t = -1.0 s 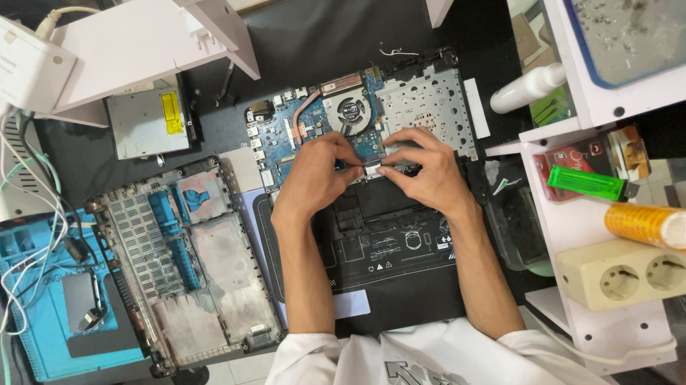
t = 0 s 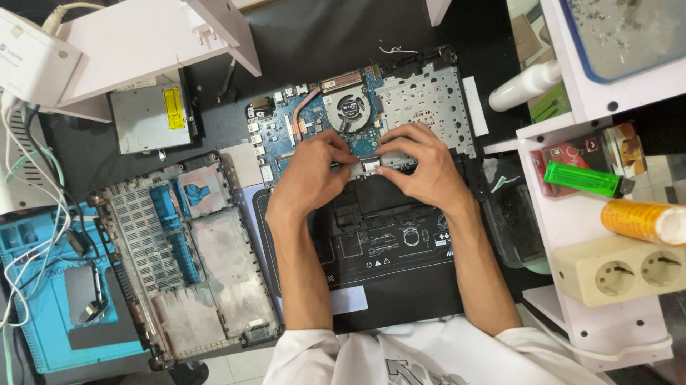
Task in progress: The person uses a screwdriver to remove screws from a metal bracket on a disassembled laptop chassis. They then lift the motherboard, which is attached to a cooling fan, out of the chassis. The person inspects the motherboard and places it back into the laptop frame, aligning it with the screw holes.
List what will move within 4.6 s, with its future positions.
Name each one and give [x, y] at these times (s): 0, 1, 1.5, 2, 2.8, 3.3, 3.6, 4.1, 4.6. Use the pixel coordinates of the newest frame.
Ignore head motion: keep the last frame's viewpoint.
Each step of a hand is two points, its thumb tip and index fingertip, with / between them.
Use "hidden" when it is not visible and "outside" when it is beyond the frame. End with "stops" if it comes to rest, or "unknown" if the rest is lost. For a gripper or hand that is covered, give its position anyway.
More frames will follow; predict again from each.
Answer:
left hand: [345, 169]/[356, 157] [344, 168]/[356, 159] [345, 168]/[357, 159] [358, 161]/[353, 156] [365, 162]/[353, 156] stops

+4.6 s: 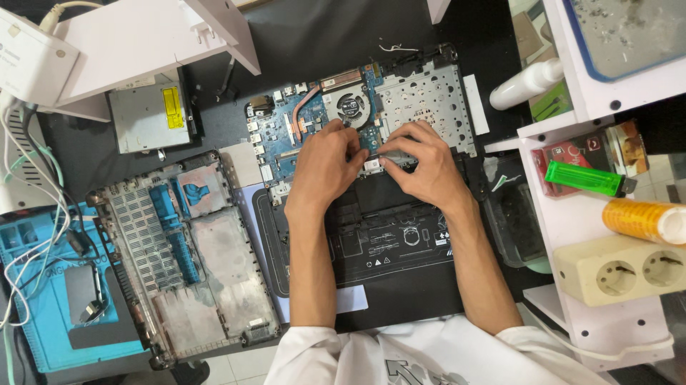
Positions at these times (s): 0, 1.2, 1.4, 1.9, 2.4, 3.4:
left hand: [365, 155]/[353, 153] [367, 156]/[353, 155] [367, 158]/[353, 155] [370, 157]/[351, 156] [367, 160]/[353, 155] [357, 167]/[354, 158]

